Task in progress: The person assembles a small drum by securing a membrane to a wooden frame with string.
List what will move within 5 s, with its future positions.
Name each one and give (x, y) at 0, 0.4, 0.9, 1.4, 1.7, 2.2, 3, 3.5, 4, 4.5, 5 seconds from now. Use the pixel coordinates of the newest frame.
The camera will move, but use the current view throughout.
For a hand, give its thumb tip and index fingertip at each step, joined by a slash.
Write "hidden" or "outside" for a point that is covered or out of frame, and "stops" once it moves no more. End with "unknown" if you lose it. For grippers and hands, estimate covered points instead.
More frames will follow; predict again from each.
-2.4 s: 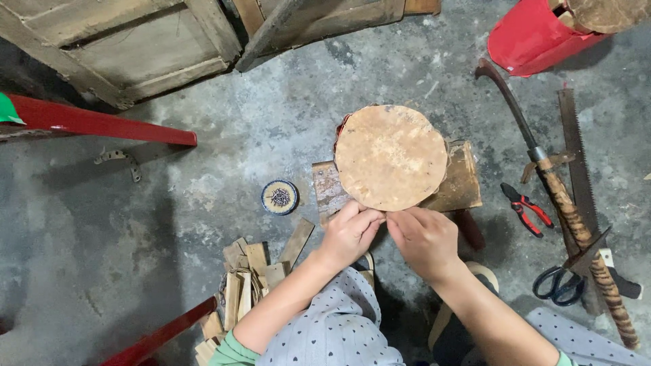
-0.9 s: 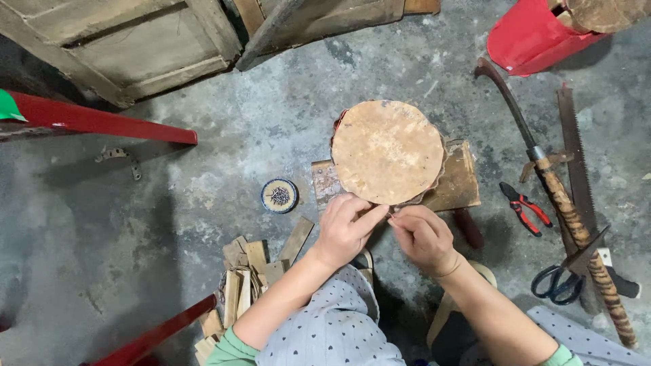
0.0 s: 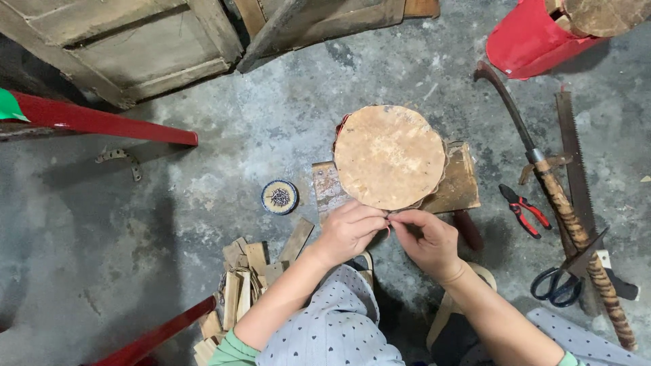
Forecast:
right hand: (394, 222)/(397, 219) (393, 224)/(401, 226) (392, 230)/(400, 228) (393, 227)/(390, 226) (391, 225)/(387, 222) (393, 219)/(390, 220) (396, 218)/(400, 224) (402, 221)/(399, 219) (409, 218)/(409, 217) (395, 222)/(397, 220) (406, 225)/(398, 226)

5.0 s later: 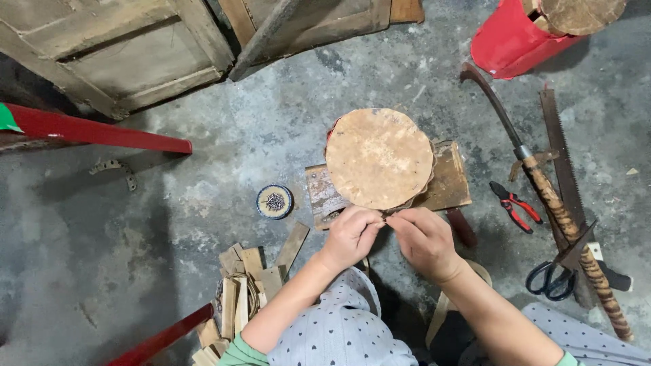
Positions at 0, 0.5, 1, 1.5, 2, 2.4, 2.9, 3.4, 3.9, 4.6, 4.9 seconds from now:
thin lacing string: (384, 218) (381, 216) (383, 218) (385, 218) (389, 214) (388, 211) (384, 207) (390, 199) (395, 197) stops
left hand: (381, 221)/(381, 222) (380, 221)/(377, 224) (382, 219)/(379, 224) (383, 220)/(379, 223) (367, 211)/(363, 216) (366, 209)/(360, 214) (366, 206)/(358, 208) (372, 204)/(364, 207) (376, 201)/(370, 207) stops
right hand: (397, 221)/(390, 222) (390, 221)/(387, 217) (391, 218)/(389, 219) (393, 220)/(395, 219) (400, 215)/(405, 219) (398, 215)/(403, 220) (397, 211)/(402, 209) (405, 203)/(409, 204) (404, 199)/(410, 201) (409, 203)/(414, 206) (408, 201)/(415, 205)

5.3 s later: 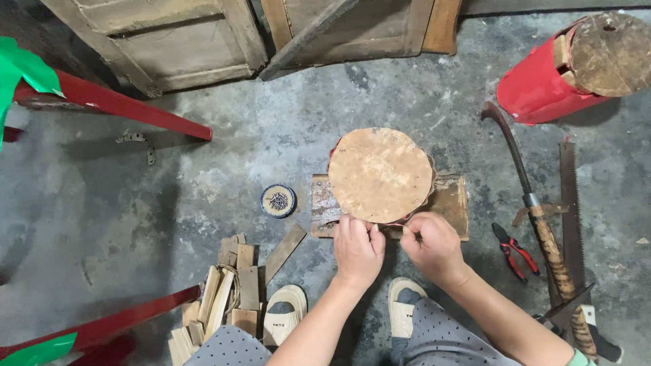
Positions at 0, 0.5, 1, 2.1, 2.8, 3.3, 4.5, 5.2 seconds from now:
thin lacing string: (395, 226) (385, 229) (382, 231) (382, 231) (382, 232) (386, 233) stops
left hand: (374, 227)/(367, 232) (375, 229)/(368, 230) (374, 230)/(367, 232) (376, 235)/(377, 236) (383, 239)/(381, 242) (386, 237)/(385, 241) (383, 229)/(384, 231) (384, 231)/(383, 234)
right hand: (406, 225)/(410, 233) (392, 241)/(398, 247) (391, 245)/(396, 241) (391, 240)/(384, 237) (392, 238)/(386, 236) (390, 234)/(386, 234) (400, 238)/(388, 239) (395, 240)/(390, 240)

